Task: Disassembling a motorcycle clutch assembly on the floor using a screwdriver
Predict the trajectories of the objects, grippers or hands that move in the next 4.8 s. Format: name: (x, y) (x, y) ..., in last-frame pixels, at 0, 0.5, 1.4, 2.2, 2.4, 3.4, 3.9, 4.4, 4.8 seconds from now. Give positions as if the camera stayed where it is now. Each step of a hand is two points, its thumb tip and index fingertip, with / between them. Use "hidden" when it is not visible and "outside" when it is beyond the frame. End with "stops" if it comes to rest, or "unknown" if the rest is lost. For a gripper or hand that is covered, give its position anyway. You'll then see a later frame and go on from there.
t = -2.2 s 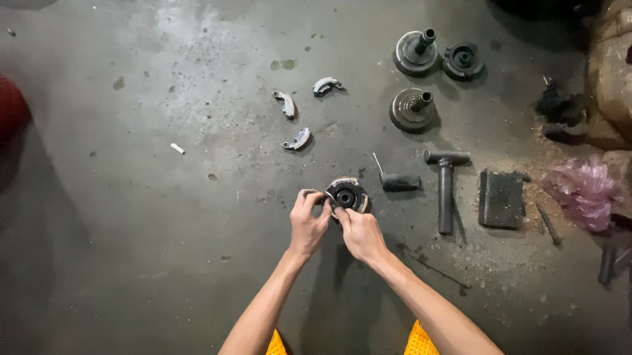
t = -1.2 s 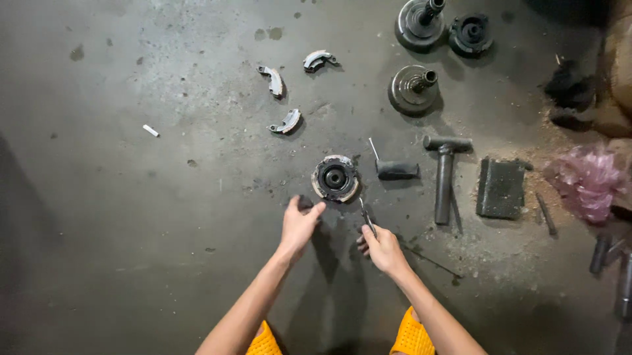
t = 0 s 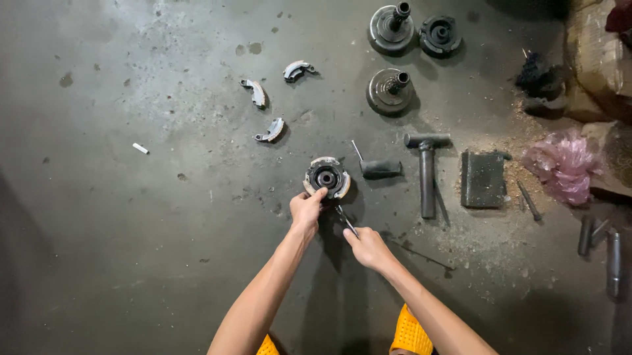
black-handled pliers: (348, 222) (345, 216) (346, 214) (344, 214) (344, 215) (347, 217) (347, 230) (362, 218) (358, 215)
left hand: (324, 190)/(318, 195) (326, 192)/(321, 198) (250, 205)/(248, 200) (288, 196)/(287, 189) (303, 194)/(302, 188) (330, 213)/(330, 198) (326, 205)/(329, 199) (324, 212)/(333, 205) (327, 211)/(333, 206)
right hand: (348, 233)/(355, 250) (343, 226)/(347, 241) (344, 223)/(347, 231) (343, 224)/(345, 230) (343, 224)/(345, 229) (345, 225)/(349, 232) (347, 236)/(348, 233) (357, 208)/(363, 217) (354, 206)/(359, 215)

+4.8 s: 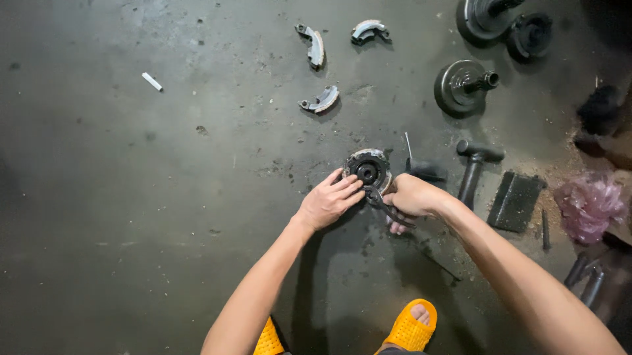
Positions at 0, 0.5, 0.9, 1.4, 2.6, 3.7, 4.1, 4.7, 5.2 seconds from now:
black-handled pliers: (386, 207) (385, 208) (384, 208) (380, 206) (392, 212) (369, 197) (362, 194) (399, 214) (379, 224)
left hand: (356, 196)/(361, 191) (354, 196)/(361, 191) (354, 196)/(361, 192) (355, 195)/(363, 190) (306, 126)/(305, 121) (358, 186)/(358, 184) (359, 191)/(361, 192) (304, 169)/(305, 166) (355, 173)/(380, 150)
right hand: (386, 198)/(385, 206) (381, 201)/(383, 211) (376, 205)/(384, 216) (372, 194)/(377, 204) (380, 215)/(377, 213) (371, 207)/(368, 222) (364, 205)/(363, 222) (393, 221)/(390, 217) (378, 235)/(371, 243)

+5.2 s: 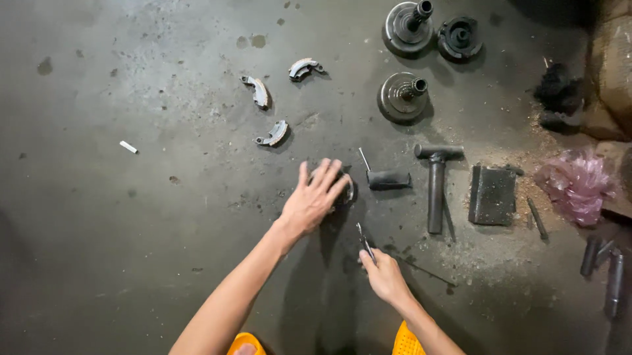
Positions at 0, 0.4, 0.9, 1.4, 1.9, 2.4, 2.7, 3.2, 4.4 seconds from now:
black-handled pliers: (366, 244) (354, 227) (351, 218) (351, 212) (349, 215) (347, 214) (348, 215) (347, 217) (372, 219)
left hand: (326, 199)/(343, 174) (327, 214)/(322, 165) (325, 214)/(321, 167) (257, 195)/(253, 190) (287, 200)/(279, 195) (293, 199)/(289, 188) (334, 202)/(332, 195) (334, 200)/(329, 197) (327, 210)/(332, 208)
right hand: (365, 255)/(363, 264) (355, 241)/(354, 250) (345, 232)/(352, 235) (346, 224)/(353, 236) (345, 226)/(352, 236) (344, 226)/(351, 237) (346, 225)/(351, 234) (346, 226)/(349, 234) (357, 210)/(364, 221)

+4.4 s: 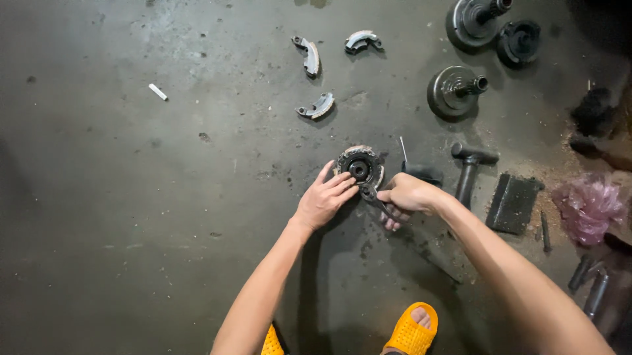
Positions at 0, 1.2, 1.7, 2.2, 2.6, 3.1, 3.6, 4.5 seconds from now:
clutch assembly with pale shoes: (358, 170) (356, 170) (358, 161) (358, 164) (367, 165) (403, 80) stops
black-handled pliers: (379, 204) (376, 200) (383, 185) (364, 187) (392, 218) (404, 199) stops
steel clutch drum with shaft: (454, 93) (454, 93) (454, 93) (454, 93) (454, 93) (479, 82) (399, 68) (399, 68)
dark clutch assembly: (518, 43) (518, 43) (518, 43) (518, 43) (518, 43) (518, 43) (518, 43) (509, 67)
left hand: (352, 190)/(356, 188) (348, 191)/(354, 188) (337, 186)/(344, 177) (335, 193)/(343, 179) (354, 189)/(354, 159) (322, 190)/(318, 142) (298, 200)/(295, 151) (309, 200)/(308, 151)
right hand: (380, 194)/(382, 206) (373, 197)/(382, 208) (387, 194)/(388, 198) (370, 205)/(374, 206) (410, 248)/(416, 237) (490, 90)/(525, 81) (478, 30)/(471, 40) (496, 76)/(530, 32)

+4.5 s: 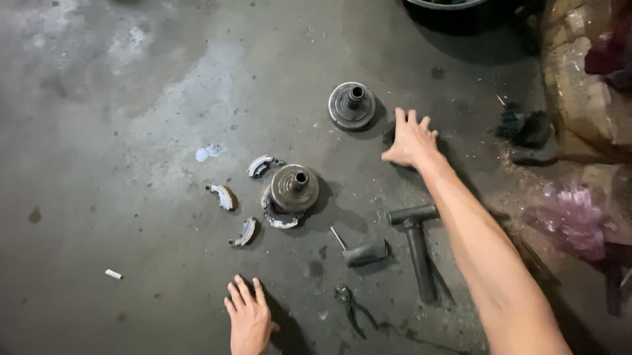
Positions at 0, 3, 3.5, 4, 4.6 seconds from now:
dark clutch assembly: (403, 141) hidden outside stops
dark cloth rag: hidden (275, 226) (244, 323) (344, 345) outside
right hand: (389, 157)/(399, 111) (610, 196)/(590, 192) (344, 284)/(325, 277) (471, 250)/(436, 238) outside

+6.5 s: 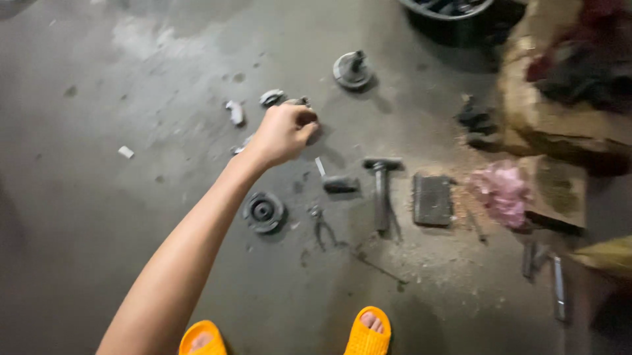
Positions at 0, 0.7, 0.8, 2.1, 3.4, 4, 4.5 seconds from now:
dark clutch assembly: (264, 212) (275, 198) (277, 197) (295, 213) (293, 209) (293, 203) (293, 201)
screwdriver with thick black handle: (339, 183) (333, 190) (332, 227) (309, 200) (308, 198) (334, 188) (316, 199)
left hand: (315, 131)/(319, 122) (255, 213)/(257, 195) (260, 219)/(273, 183) (295, 208)/(287, 198) (292, 198)/(286, 195) (278, 195)/(285, 175) (294, 225)/(277, 189)

